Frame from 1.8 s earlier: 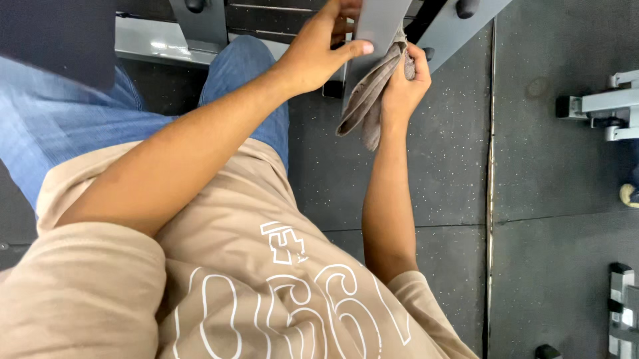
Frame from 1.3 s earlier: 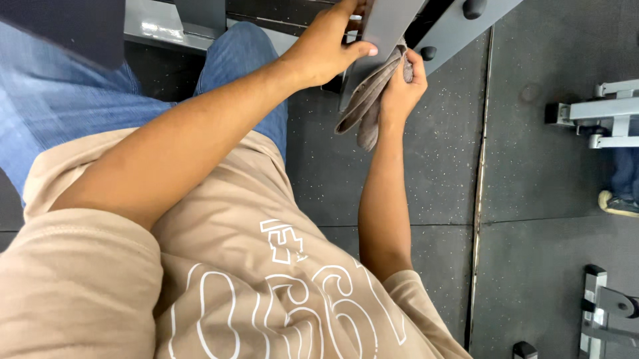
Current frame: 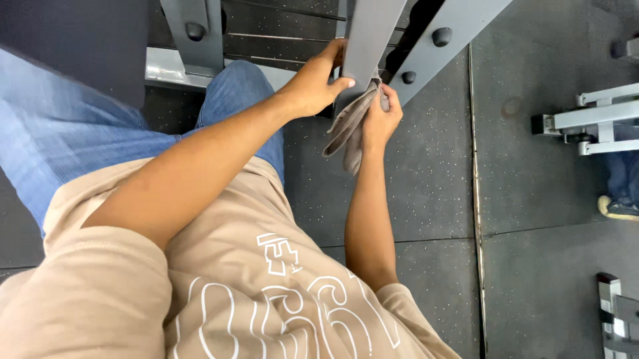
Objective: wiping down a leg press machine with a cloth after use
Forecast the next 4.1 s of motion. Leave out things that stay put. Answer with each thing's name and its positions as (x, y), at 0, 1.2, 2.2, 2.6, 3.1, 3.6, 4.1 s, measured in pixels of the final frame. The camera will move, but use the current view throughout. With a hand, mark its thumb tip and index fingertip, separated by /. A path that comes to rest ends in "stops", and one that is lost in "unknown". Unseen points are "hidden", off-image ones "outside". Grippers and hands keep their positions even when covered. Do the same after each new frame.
gray-brown cloth: (354, 120) (359, 112) (315, 98) (342, 83) (343, 104) (346, 89) (345, 97)
left hand: (350, 79)/(356, 47) (350, 80)/(355, 46) (311, 72)/(312, 55) (336, 49)/(304, 35) (338, 63)/(330, 59) (340, 44)/(330, 37) (340, 58)/(333, 56)
right hand: (375, 86)/(374, 85) (379, 75)/(378, 66) (385, 57)/(400, 28) (381, 47)/(386, 20) (384, 49)/(387, 23) stops

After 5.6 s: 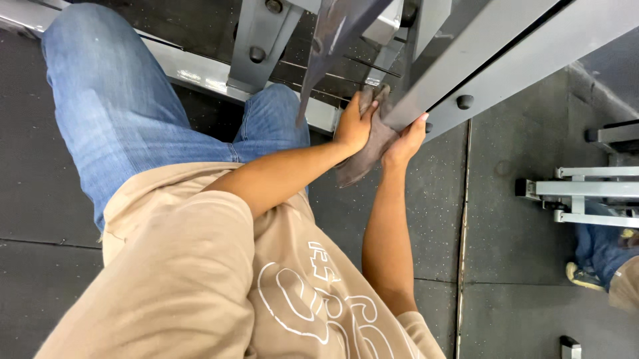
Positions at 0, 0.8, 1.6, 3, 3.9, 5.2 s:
gray-brown cloth: (371, 140) (350, 136) outside outside outside outside
left hand: (376, 100)/(370, 99) (343, 85)/(341, 80) outside outside outside outside
right hand: (421, 113)/(413, 93) (442, 102)/(408, 96) (380, 122)/(383, 118) outside outside outside

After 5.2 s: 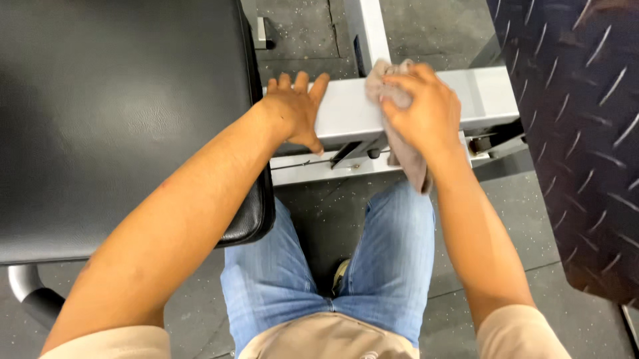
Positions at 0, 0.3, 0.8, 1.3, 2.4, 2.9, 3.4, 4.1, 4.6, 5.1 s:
gray-brown cloth: (396, 112) (389, 122) (402, 112) (387, 115) (416, 114) (426, 112) (427, 106) (430, 109) (416, 106) (409, 112)
left hand: (321, 159)/(328, 75) (311, 140)/(322, 76) (345, 157)/(317, 73) (369, 132)/(315, 71) (336, 82)/(319, 83) (336, 82)/(320, 83) (336, 80)/(320, 83) (336, 80)/(321, 83) (337, 79)/(322, 85) (339, 81)/(321, 78)
right hand: (385, 99)/(384, 79) (376, 110)/(375, 91) (389, 93)/(391, 75) (375, 107)/(373, 87) (400, 108)/(402, 89) (414, 100)/(417, 81) (414, 91)/(420, 76) (412, 95)/(417, 77) (401, 95)/(406, 73) (397, 107)/(399, 88)

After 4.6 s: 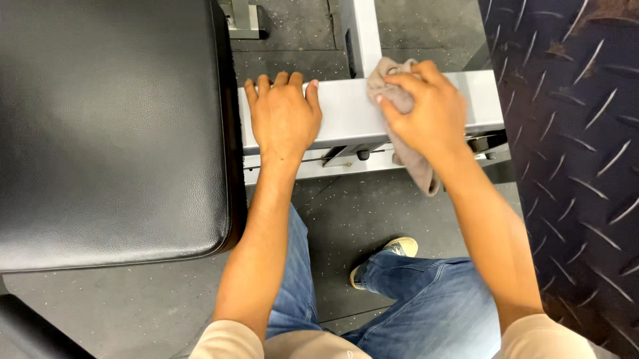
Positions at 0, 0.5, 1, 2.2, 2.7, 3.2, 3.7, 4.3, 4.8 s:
gray-brown cloth: (396, 112) (389, 118) (420, 115) (414, 127) (392, 111) (383, 120) (362, 131) (358, 119) (333, 128)
left hand: (313, 81)/(299, 86) (316, 83)/(298, 79) (353, 106)/(329, 72) (350, 120)/(336, 87) (342, 119)/(335, 86) (324, 118)/(320, 94) (316, 113)/(311, 88) (305, 125)/(310, 94) (270, 124)/(261, 111)
right hand: (381, 100)/(387, 77) (377, 112)/(379, 92) (405, 100)/(412, 81) (397, 114)/(403, 96) (380, 94)/(386, 75) (367, 103)/(374, 87) (344, 125)/(349, 104) (342, 107)/(346, 88) (317, 113)/(318, 92)

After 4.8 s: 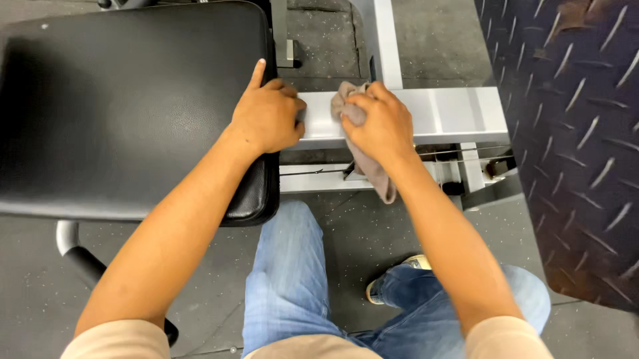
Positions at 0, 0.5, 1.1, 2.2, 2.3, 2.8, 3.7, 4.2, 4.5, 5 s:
gray-brown cloth: (357, 130) (368, 134) (362, 117) (337, 130) (332, 139) (321, 132) (309, 137) (316, 142) (307, 137) (307, 147)
left hand: (304, 124)/(297, 115) (291, 104)/(297, 96) (284, 99)/(299, 86) (279, 100)/(288, 77) (279, 101)/(288, 77) (279, 97)/(285, 77) (281, 97)/(290, 84) stops
right hand: (344, 116)/(346, 100) (350, 126)/(354, 105) (346, 104)/(356, 84) (323, 120)/(326, 103) (319, 135)/(319, 117) (307, 127)/(309, 110) (294, 123)/(294, 109) (299, 135)/(302, 117) (289, 124)/(292, 112) (294, 140)/(295, 126)

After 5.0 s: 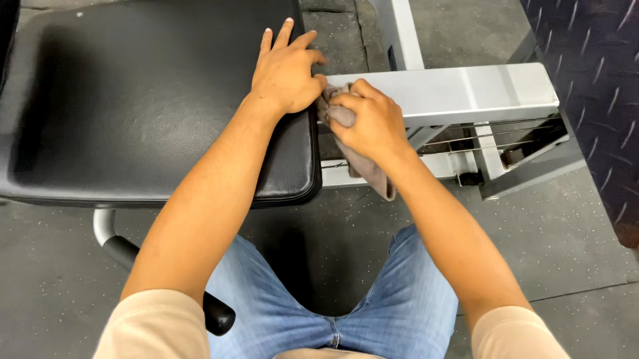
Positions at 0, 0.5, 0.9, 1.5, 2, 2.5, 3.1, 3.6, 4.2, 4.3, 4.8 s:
gray-brown cloth: (345, 128) (358, 119) (378, 124) (379, 141) (385, 144) (370, 147) (382, 145) (384, 146) (399, 147) (384, 150) (391, 146)
left hand: (322, 78)/(325, 63) (317, 77)/(327, 62) (369, 82)/(351, 89) (398, 93)/(367, 86) (398, 93)/(366, 88) (397, 92)/(366, 85) (394, 91)/(400, 67) (419, 99)/(397, 78) stops
right hand: (332, 120)/(332, 107) (346, 105)/(346, 96) (366, 115)/(374, 101) (372, 134)/(387, 133) (382, 141)/(393, 139) (366, 142)/(378, 138) (389, 136)/(404, 129) (385, 139)/(398, 131) (415, 136)/(427, 130) (394, 140)/(406, 133) (405, 134)/(418, 126)

